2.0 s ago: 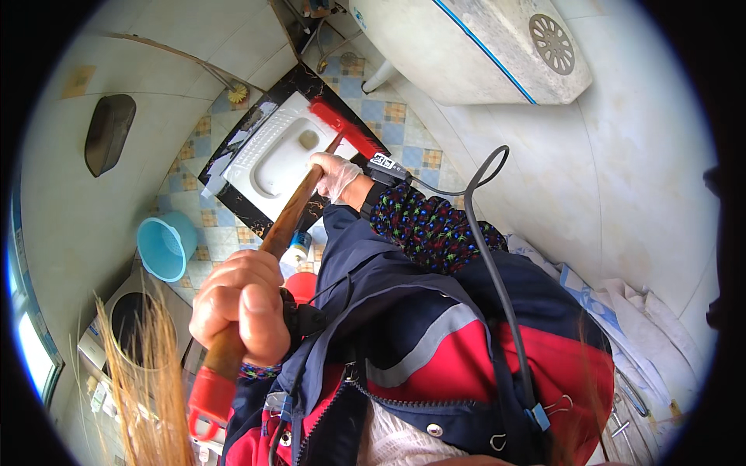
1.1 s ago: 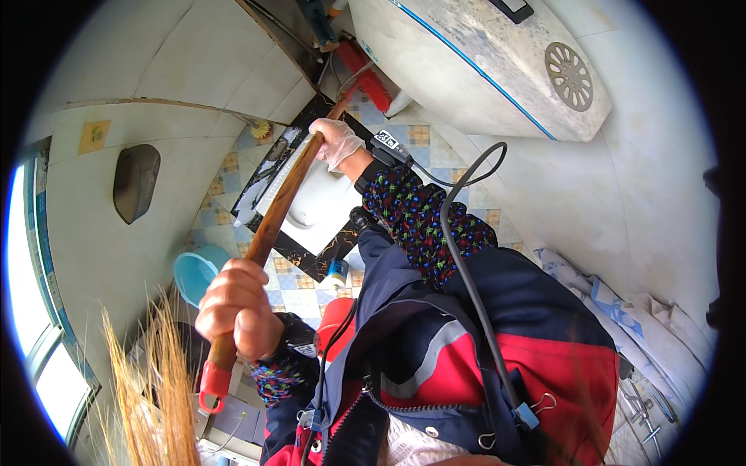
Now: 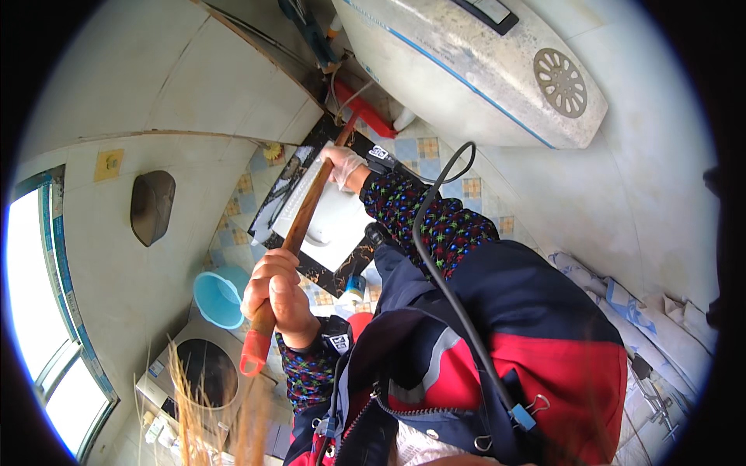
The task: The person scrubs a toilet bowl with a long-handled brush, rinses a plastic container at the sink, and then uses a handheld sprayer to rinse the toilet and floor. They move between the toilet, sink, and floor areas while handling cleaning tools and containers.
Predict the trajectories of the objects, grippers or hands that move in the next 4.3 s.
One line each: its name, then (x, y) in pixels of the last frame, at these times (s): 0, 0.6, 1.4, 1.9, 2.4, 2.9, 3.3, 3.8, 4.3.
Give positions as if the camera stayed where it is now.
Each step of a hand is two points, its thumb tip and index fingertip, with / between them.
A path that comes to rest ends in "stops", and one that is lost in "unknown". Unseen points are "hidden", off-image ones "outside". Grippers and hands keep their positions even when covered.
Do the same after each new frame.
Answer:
long-handled red scrub brush: (311, 200) (317, 195) (318, 188) (322, 214) (319, 268) (301, 275) (303, 309) (312, 341) (250, 332)
left hand: (276, 274)/(284, 291) (275, 275)/(290, 286) (303, 258)/(296, 272) (286, 317)/(283, 322) (278, 376)/(284, 385) (268, 358)/(284, 370) (306, 417)/(320, 414) (300, 400)/(314, 407) (263, 379)/(268, 383)
right hand: (318, 156)/(320, 158) (330, 162)/(332, 155) (330, 146)/(330, 150) (333, 169)/(334, 173) (328, 223)/(330, 231) (303, 242)/(308, 247) (293, 269)/(299, 269) (309, 302)/(309, 305) (234, 299)/(240, 297)

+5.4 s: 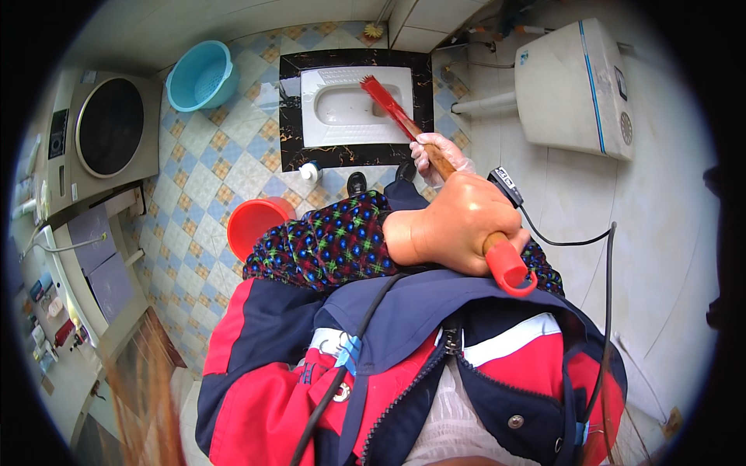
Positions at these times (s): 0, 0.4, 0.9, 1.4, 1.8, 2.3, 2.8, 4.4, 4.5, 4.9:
long-handled red scrub brush: (429, 149) (478, 164) (420, 150) (432, 177) (394, 170) (420, 127) (468, 211) (464, 182) (463, 182) (449, 242)
left hand: (521, 236)/(495, 236) (511, 255)/(499, 242) (473, 167)/(461, 177) (466, 221)/(442, 223) (428, 191)/(411, 185) (440, 200)/(440, 191) (502, 194)/(492, 192) (506, 228)/(502, 238) (507, 230)/(503, 241) (480, 301)/(473, 307)
right hand: (423, 135)/(422, 144) (469, 176)/(464, 183) (410, 127)/(411, 131) (421, 155)/(421, 159) (384, 158)/(384, 160) (392, 100)/(394, 107) (439, 211)/(442, 210) (439, 150)/(436, 155) (435, 146)/(431, 152) (438, 204)/(435, 209)

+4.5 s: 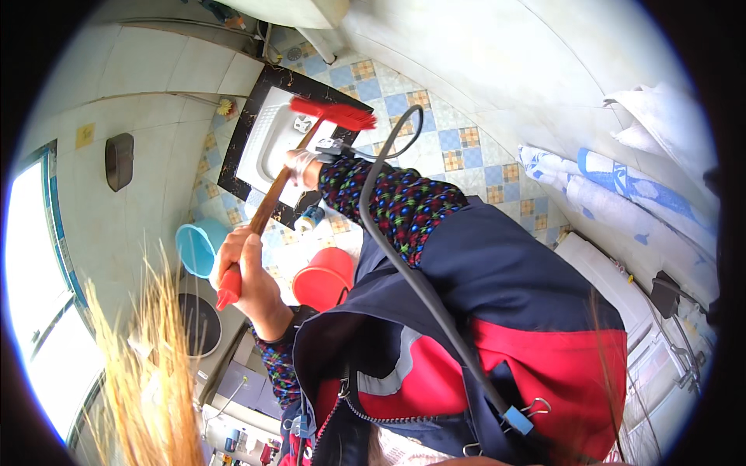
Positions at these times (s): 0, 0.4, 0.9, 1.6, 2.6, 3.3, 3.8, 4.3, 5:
long-handled red scrub brush: (280, 185) (310, 251) (264, 266) (367, 350) (284, 245) (367, 380) (445, 383) (496, 368) (575, 329)
left hand: (255, 240)/(254, 258) (290, 325)/(280, 339) (248, 315)/(246, 326) (339, 401)/(326, 405) (300, 327)/(288, 332) (340, 382)/(326, 388) (421, 386)/(405, 390) (501, 350)/(490, 356) (562, 304)/(552, 306)
right hand: (284, 157)/(287, 164) (335, 186)/(339, 190) (282, 201)/(284, 206) (385, 275)/(386, 276) (265, 196)/(271, 199) (409, 276)/(404, 285) (476, 347)/(471, 348) (493, 344)/(489, 346) (569, 323)/(563, 327)

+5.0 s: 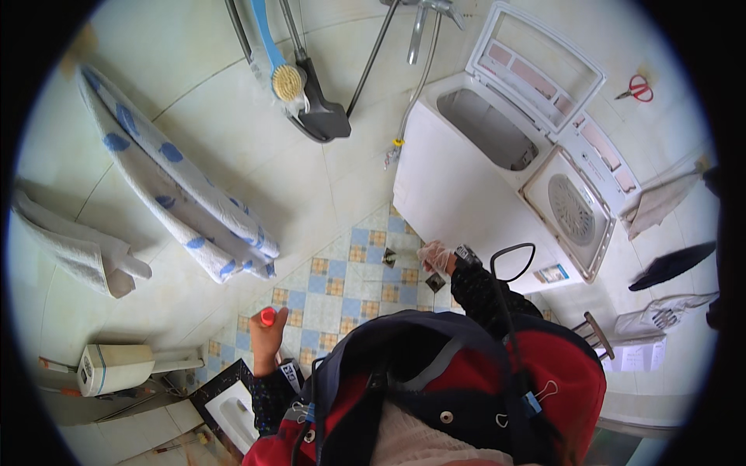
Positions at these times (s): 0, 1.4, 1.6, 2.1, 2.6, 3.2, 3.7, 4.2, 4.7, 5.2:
long-handled red scrub brush: (268, 316) (318, 377) (328, 387) (331, 388) (318, 382) (318, 382) (318, 382) (318, 382) (317, 385) (331, 387)
dark gray handheld shower head with hose: (321, 111) (316, 115) (320, 113) (362, 92) (348, 215) (313, 241) (322, 234) (356, 228) (415, 198) (425, 192)
left hand: (284, 312)/(274, 326) (346, 364)/(341, 375) (369, 376)/(360, 378) (376, 376)/(376, 368) (359, 282)/(337, 271) (333, 276)/(343, 276) (346, 274)/(352, 278) (373, 272)/(367, 268) (348, 386)/(358, 373) (356, 390)/(352, 396)
right hand: (418, 249)/(423, 257) (293, 73)/(299, 72) (297, 65)/(305, 65) (295, 141)/(284, 131) (357, 283)/(350, 284) (417, 67)/(428, 57) (454, 38)/(446, 45) (357, 259)/(360, 263) (413, 219)/(414, 222) (424, 206)/(426, 209)

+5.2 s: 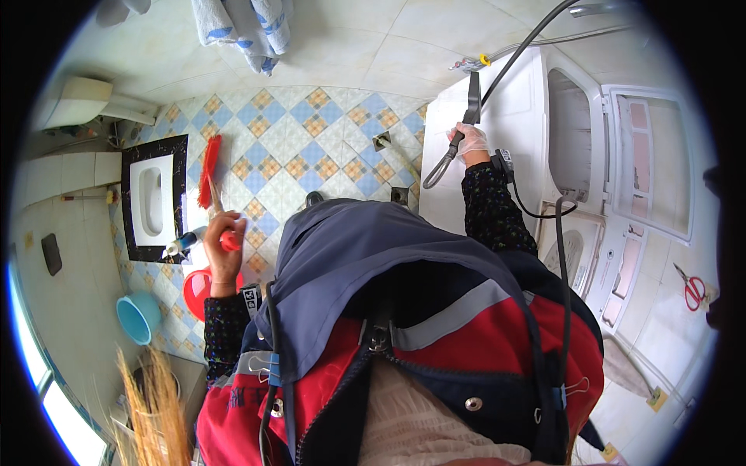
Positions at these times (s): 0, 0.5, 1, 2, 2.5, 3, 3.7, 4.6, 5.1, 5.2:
long-handled red scrub brush: (217, 203) (223, 236) (216, 245) (216, 249) (216, 250) (212, 247) (311, 180) (378, 205) (278, 230) (277, 237)
dark gray handheld shower head with hose: (472, 112) (467, 110) (486, 112) (467, 137) (476, 139) (478, 124) (476, 124) (470, 129) (448, 117) (451, 118)
left hand: (244, 224)/(236, 228) (214, 277)/(214, 276) (210, 280)/(210, 280) (211, 284)/(211, 283) (212, 285)/(210, 283) (195, 271)/(200, 271) (231, 196)/(245, 213) (353, 200)/(342, 205) (257, 197)/(251, 216) (261, 212)/(252, 228)
right hand: (458, 121)/(457, 124) (448, 143)/(450, 146) (470, 158)/(476, 155) (463, 159)/(458, 162) (461, 163)/(461, 164) (460, 153)/(465, 153) (455, 154)/(459, 156) (447, 159)/(453, 161) (427, 153)/(434, 154) (428, 153)/(435, 154)

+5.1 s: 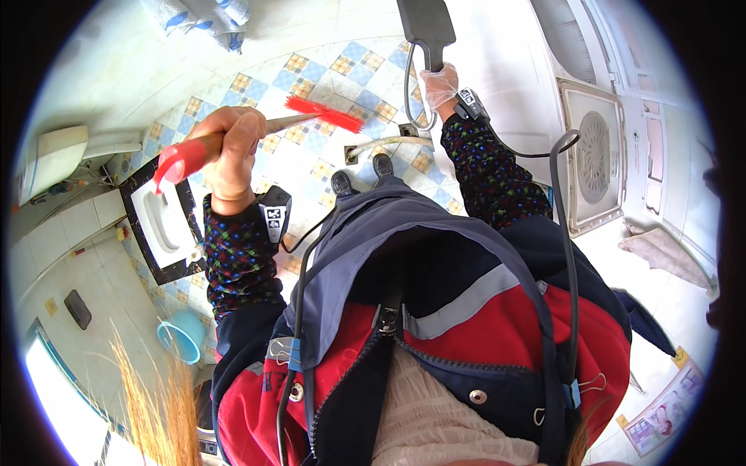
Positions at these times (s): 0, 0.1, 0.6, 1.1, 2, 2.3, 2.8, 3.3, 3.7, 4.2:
long-handled red scrub brush: (270, 126) (269, 121) (293, 77) (217, 146) (154, 230) (168, 208) (177, 186) (302, 91) (302, 88) (322, 103)
dark gray handheld shower head with hose: (429, 29) (432, 29) (436, 28) (395, 27) (377, 25) (387, 26) (395, 18) (394, 21) (411, 15) (414, 15)
left hand: (244, 118)/(243, 142) (249, 123)/(244, 149) (236, 70)/(237, 90) (142, 160)/(147, 184) (128, 228)/(136, 242) (153, 202)/(158, 215) (125, 202)/(142, 224) (252, 97)/(259, 102) (244, 116)/(243, 113) (305, 126)/(288, 131)
right hand: (420, 69)/(428, 68) (421, 68)/(429, 68) (424, 65)/(432, 66) (394, 68)/(402, 67) (381, 65)/(386, 63) (388, 66)/(394, 64) (392, 56)/(399, 55) (394, 60)/(401, 56) (407, 51)/(412, 49) (410, 52)/(414, 49)

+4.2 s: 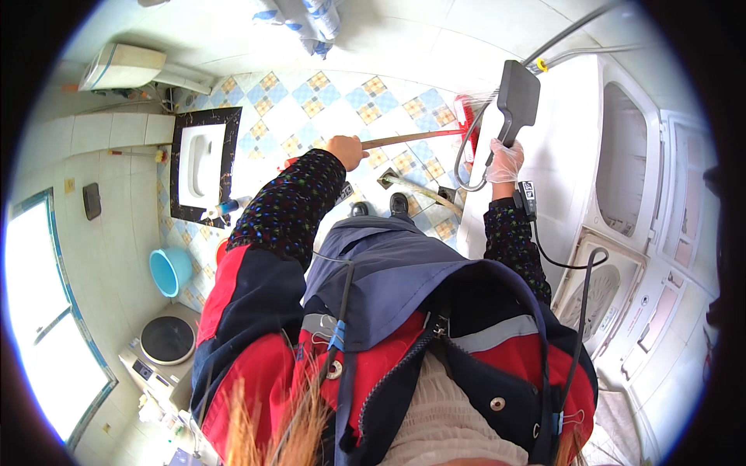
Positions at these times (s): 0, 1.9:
long-handled red scrub brush: (390, 140) (271, 170)
dark gray handheld shower head with hose: (516, 104) (435, 123)
left hand: (364, 154)/(346, 149) (237, 188)/(225, 190)
right hand: (493, 137)/(498, 136) (420, 169)/(427, 168)

